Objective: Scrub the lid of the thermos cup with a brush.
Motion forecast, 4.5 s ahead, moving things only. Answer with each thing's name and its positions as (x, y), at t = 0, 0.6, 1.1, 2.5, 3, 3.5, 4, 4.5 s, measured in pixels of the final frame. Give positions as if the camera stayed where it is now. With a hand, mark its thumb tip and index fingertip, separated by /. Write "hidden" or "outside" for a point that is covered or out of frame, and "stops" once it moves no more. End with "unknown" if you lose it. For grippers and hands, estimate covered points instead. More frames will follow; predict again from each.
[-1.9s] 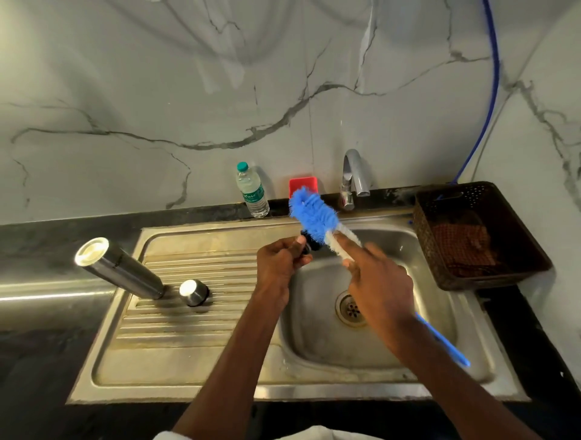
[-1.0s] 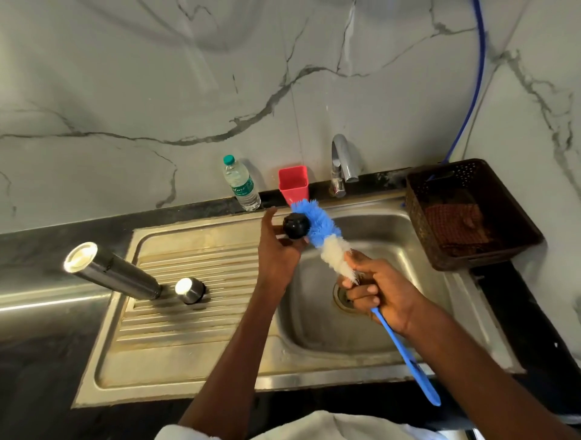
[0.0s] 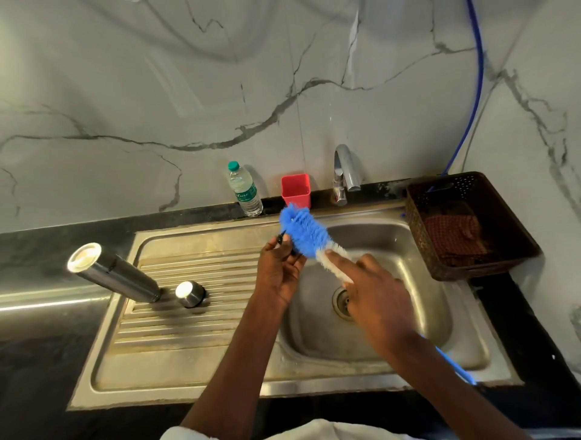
blue and white bottle brush: (350, 275) (357, 273) (347, 275) (356, 290) (354, 309) (355, 273) (351, 267) (363, 259)
black thermos lid: (285, 240) (297, 244) (301, 243) (304, 239) (299, 241) (311, 245) (293, 243) (303, 244)
left hand: (293, 240)/(292, 232) (306, 255)/(295, 235) (295, 234)/(307, 237) (298, 260)/(301, 235) (296, 260)/(297, 237) (305, 247)/(309, 238) (302, 251)/(294, 230) (300, 250)/(293, 232)
right hand: (349, 285)/(332, 244) (348, 275)/(336, 238) (351, 292)/(328, 244) (338, 270)/(332, 263) (333, 294)/(338, 270) (340, 266)/(344, 233) (347, 278)/(332, 240) (344, 247)/(340, 236)

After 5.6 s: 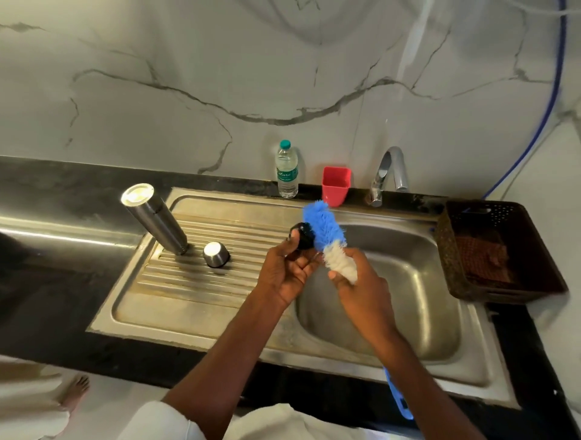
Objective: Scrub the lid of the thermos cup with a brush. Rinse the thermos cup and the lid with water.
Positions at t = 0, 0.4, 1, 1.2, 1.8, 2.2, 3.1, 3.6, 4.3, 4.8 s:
blue and white bottle brush: (350, 281) (325, 294) (296, 301) (293, 295) (307, 297) (326, 278) (339, 105) (342, 134) (349, 136) (352, 137)
black thermos lid: (302, 236) (285, 235) (250, 262) stops
left hand: (304, 235)/(313, 233) (298, 246)/(288, 229) (240, 257)/(250, 261) (236, 252)/(244, 258) (242, 250)/(244, 269) (270, 251)/(268, 252) (292, 259)/(289, 229) stops
right hand: (331, 271)/(341, 248) (312, 280)/(320, 257) (288, 284)/(296, 266) (284, 278)/(292, 263) (300, 279)/(311, 267) (323, 261)/(324, 254) (333, 107)/(334, 119) (336, 136)/(335, 141) (335, 147)/(360, 144) (320, 181)/(344, 176)

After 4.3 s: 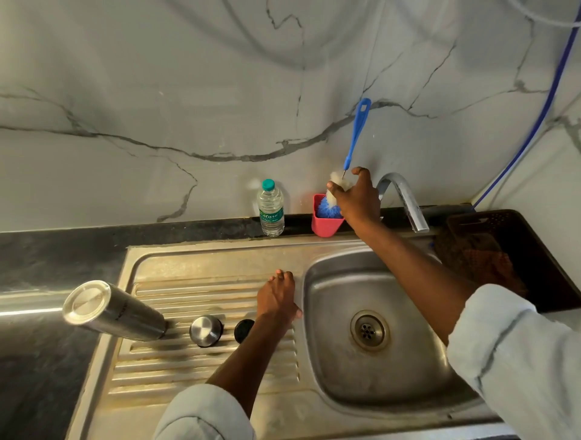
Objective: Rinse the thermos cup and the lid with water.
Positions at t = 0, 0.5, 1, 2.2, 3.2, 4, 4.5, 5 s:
stainless steel thermos: (116, 313) (116, 313) (116, 313) (116, 313) (178, 284) (361, 288) (395, 277) (388, 275)
left hand: (298, 311)/(286, 273) (297, 308)/(287, 273) (298, 309)/(287, 274) (180, 361)/(183, 358) (147, 361)/(148, 351) (360, 281)/(337, 266) (399, 251)/(392, 239) (378, 222)/(380, 223)
right hand: (329, 181)/(353, 171) (312, 216)/(337, 204) (318, 216)/(341, 203) (238, 323)/(236, 315) (151, 294)/(186, 267) (386, 292)/(389, 312) (383, 288)/(401, 268) (382, 282)/(391, 263)

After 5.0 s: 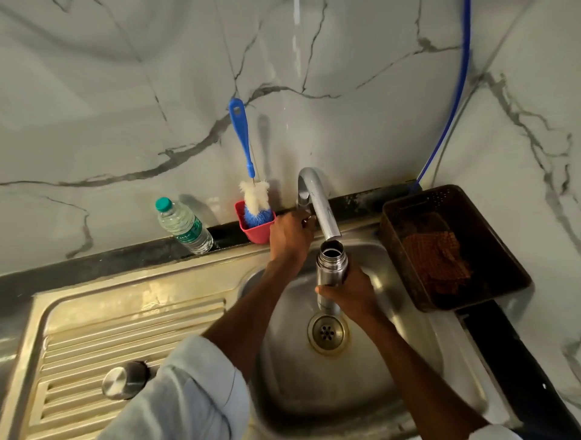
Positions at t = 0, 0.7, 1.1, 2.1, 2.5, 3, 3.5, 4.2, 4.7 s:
stainless steel thermos: (330, 277) (329, 283) (322, 284) (321, 298) (323, 261) (319, 261) (317, 302) (326, 291) (330, 280)
left hand: (307, 224)/(310, 224) (287, 262)/(280, 247) (262, 311)/(230, 274) (256, 301)/(228, 273) stops
right hand: (317, 291)/(330, 265) (316, 301)/(327, 273) (312, 307)/(322, 274) (325, 279)/(322, 284) (329, 256)/(306, 264) (328, 257)/(307, 265) (305, 310)/(317, 281) (309, 302)/(326, 274) (311, 300)/(326, 266)

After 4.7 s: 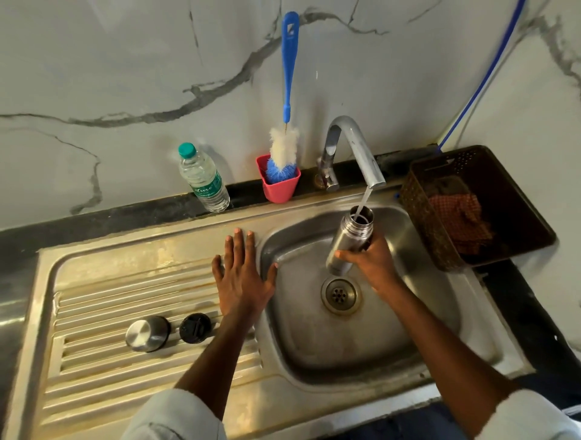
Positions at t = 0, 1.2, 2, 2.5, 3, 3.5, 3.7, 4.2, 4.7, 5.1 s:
stainless steel thermos: (350, 240) (344, 215) (337, 247) (353, 264) (350, 245) (346, 240) (344, 241) (351, 243) (357, 206) (334, 214)
right hand: (335, 258)/(350, 225) (352, 217)/(327, 216) (342, 229)/(339, 228) (338, 263)/(353, 238) (337, 260)/(352, 223) (337, 260)/(351, 224) (334, 261)/(347, 224) (343, 241)/(355, 219) (357, 208)/(334, 208) (344, 206)/(319, 217)

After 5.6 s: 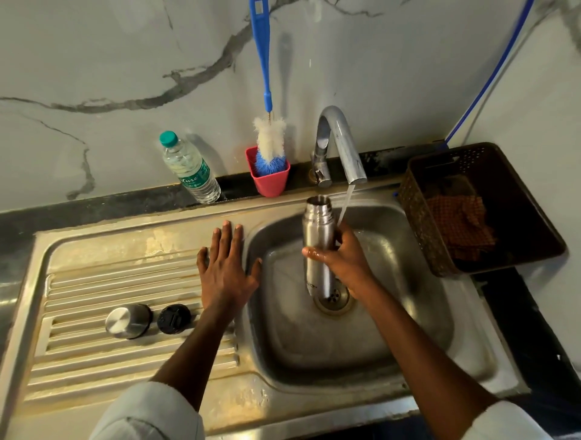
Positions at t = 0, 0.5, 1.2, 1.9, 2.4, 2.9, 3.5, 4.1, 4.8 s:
stainless steel thermos: (319, 247) (338, 245) (331, 241) (346, 208) (323, 245) (362, 252) (357, 276) (385, 248) (332, 305)
left hand: (260, 257)/(235, 224) (260, 257)/(235, 225) (259, 257)/(235, 225) (261, 257)/(235, 225) (263, 255)/(237, 225) (316, 166)/(319, 165) (289, 251)/(287, 247) (245, 356)/(236, 324) (325, 357)/(297, 282)
right hand: (305, 252)/(322, 225) (323, 259)/(340, 226) (322, 262)/(334, 227) (345, 208)/(321, 213) (322, 221)/(321, 221) (345, 270)/(361, 229) (340, 282)/(366, 251) (383, 243)/(345, 258) (327, 306)/(307, 327)

